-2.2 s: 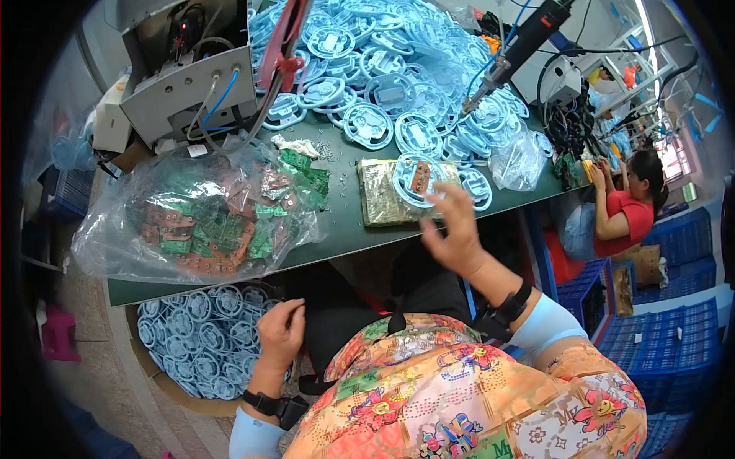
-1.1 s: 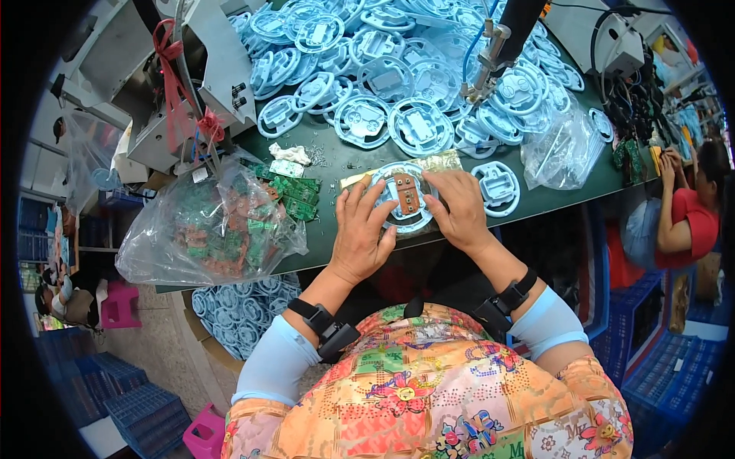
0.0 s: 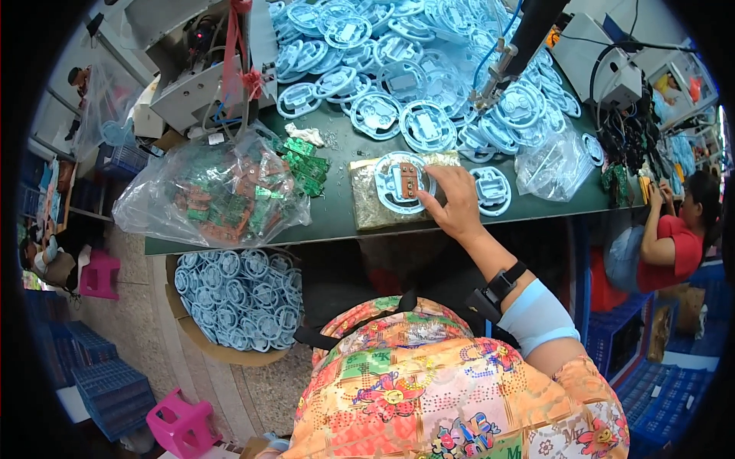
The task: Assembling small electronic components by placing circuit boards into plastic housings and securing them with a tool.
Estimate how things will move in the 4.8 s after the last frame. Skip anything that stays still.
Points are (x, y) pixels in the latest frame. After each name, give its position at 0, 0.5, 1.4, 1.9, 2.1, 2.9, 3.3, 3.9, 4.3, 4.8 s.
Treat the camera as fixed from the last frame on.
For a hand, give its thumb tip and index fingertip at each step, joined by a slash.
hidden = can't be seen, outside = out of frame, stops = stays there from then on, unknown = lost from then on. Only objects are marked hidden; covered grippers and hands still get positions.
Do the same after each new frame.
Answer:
blue wheel housing with brown circuit board: (404, 182) (406, 179) (424, 186) (430, 185) (430, 185) (406, 183) (399, 182) (405, 179) (399, 177) (405, 188)
right hand: (421, 193)/(429, 169) (423, 190)/(428, 165) (437, 195)/(439, 169) (443, 196)/(445, 168) (444, 195)/(446, 168) (437, 194)/(444, 164) (422, 188)/(424, 154) (429, 204)/(420, 187) (426, 203)/(417, 185) (431, 216)/(423, 197)

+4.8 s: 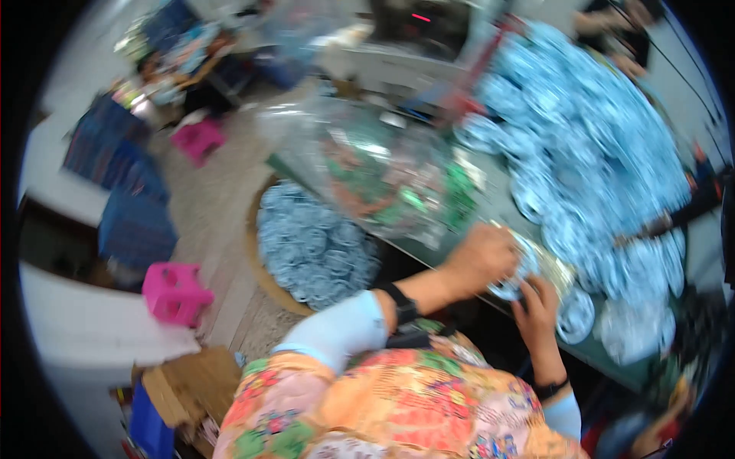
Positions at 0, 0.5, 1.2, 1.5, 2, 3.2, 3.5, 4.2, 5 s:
blue wheel housing with brown circuit board: (513, 266) (500, 262) (499, 261) (502, 261) (515, 263) stops
left hand: (511, 271)/(508, 267) (498, 264)/(507, 256) (495, 260)/(509, 255) (493, 272)/(510, 258) (505, 276)/(510, 262) stops

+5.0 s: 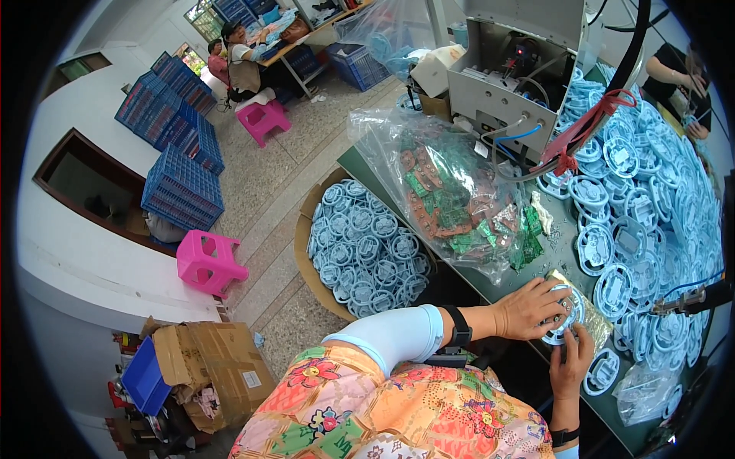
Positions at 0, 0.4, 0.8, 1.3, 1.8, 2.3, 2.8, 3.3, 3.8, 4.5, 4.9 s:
blue wheel housing with brown circuit board: (559, 313) (563, 314) (556, 316) (556, 308) (548, 303) (546, 300) (550, 304) (554, 305) (555, 312) (542, 309) (545, 309)
left hand: (551, 324)/(563, 310) (555, 324)/(566, 311) (543, 323)/(559, 310) (543, 311)/(559, 299) (535, 306)/(550, 291) (533, 306)/(549, 292) (538, 309)/(553, 295) (541, 311)/(557, 297) (538, 330)/(558, 305) (523, 335)/(546, 301) (527, 336)/(547, 299)
right hand: (561, 349)/(568, 332) (561, 349)/(568, 331) (553, 348)/(563, 333) (553, 336)/(564, 321) (587, 384)/(610, 374) (631, 392)/(641, 384) (625, 393)/(627, 388) (637, 382)/(637, 378) (667, 378)/(670, 375) (572, 362)/(578, 357) (572, 355)/(574, 350)

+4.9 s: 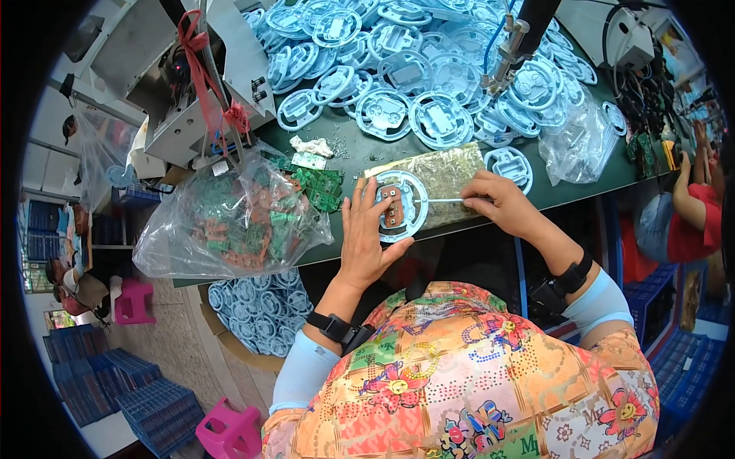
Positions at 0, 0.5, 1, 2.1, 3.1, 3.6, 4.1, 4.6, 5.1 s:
black electric screwdriver: (529, 30) (529, 30) (529, 30) (529, 30) (488, 50) (437, 47) (426, 61) (421, 77) (402, 72)
left hand: (412, 239)/(388, 198) (412, 239)/(390, 197) (412, 240)/(390, 198) (408, 246)/(393, 206) (399, 212)/(396, 201) (403, 216)/(398, 201) (406, 216)/(398, 202) (402, 210)/(399, 203) (399, 211)/(397, 201)
right hand: (468, 204)/(465, 198) (465, 202)/(462, 197) (462, 200)/(460, 194) (558, 64)/(571, 46) outside outside (378, 1)/outside outside outside

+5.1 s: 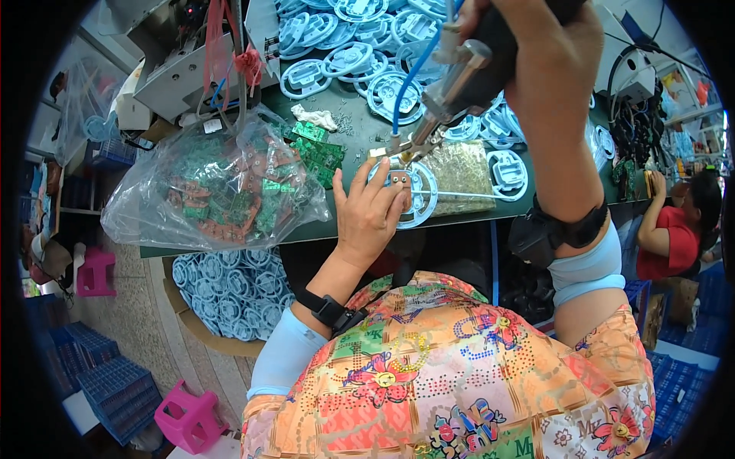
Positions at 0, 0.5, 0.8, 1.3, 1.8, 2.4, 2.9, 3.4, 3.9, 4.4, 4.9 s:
blue wheel housing with brown circuit board: (407, 193) (409, 192) (411, 193) (406, 192) (407, 193) (406, 191) (409, 178) (408, 179) (407, 178) (409, 180) (417, 177)
thin light blue plastic rod: (463, 195) (463, 194) (465, 195) (465, 194) (463, 195) (462, 193) (467, 162) (466, 165) (465, 167) (467, 166) (474, 172)
black electric screwdriver: (488, 55) (466, 62) (466, 62) (523, 94) (499, 93) (481, 89) (503, 103) (516, 109) (516, 104) (513, 101) (598, 55)
left hand: (399, 196)/(398, 186) (401, 195)/(400, 186) (403, 196)/(402, 187) (393, 200)/(394, 189) (393, 200)/(395, 192) (395, 197)/(393, 192) (393, 192)/(401, 174) (395, 187)/(402, 174) (394, 186)/(394, 176) (392, 189)/(396, 176) (409, 181)/(414, 168)
right hand: outside outside (439, 13)/(453, 12) (516, 23)/outside (495, 23)/(502, 10) (457, 39)/(469, 29) (496, 34)/(503, 19) (502, 66)/(491, 51) (520, 14)/(518, 22) (504, 48)/(507, 43) (577, 25)/(585, 10)

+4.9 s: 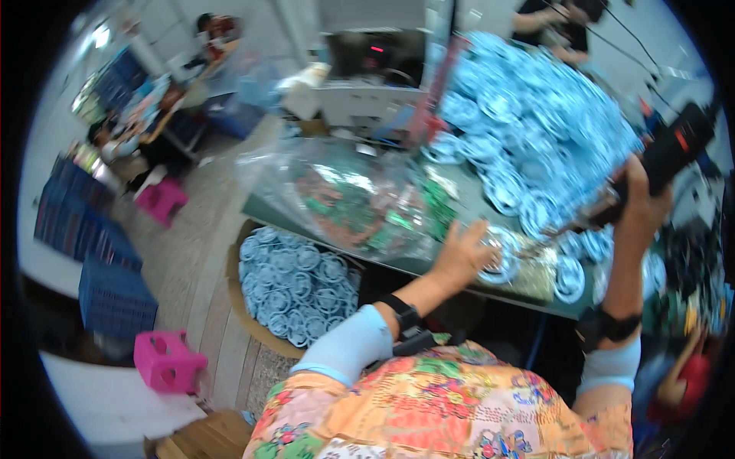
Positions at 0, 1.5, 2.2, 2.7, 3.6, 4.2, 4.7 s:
blue wheel housing with brown circuit board: (496, 255) (489, 240) stops
black electric screwdriver: (643, 178) (640, 152) stops
blue steering wheel cover: hidden hidden hidden hidden hidden (425, 266) (441, 261)
left hand: (489, 256)/(496, 248) (431, 277)/(424, 269) (341, 204)/(370, 175) (297, 224)/(331, 203) (358, 270)/(367, 252) (410, 252)/(414, 235) (415, 267)/(421, 255)
right hand: (632, 154)/(641, 140) (505, 279)/(512, 252) (500, 277)/(511, 249) (504, 274)/(516, 246) (494, 143)/(489, 134) (474, 248)/(466, 229) (462, 260)/(462, 253)

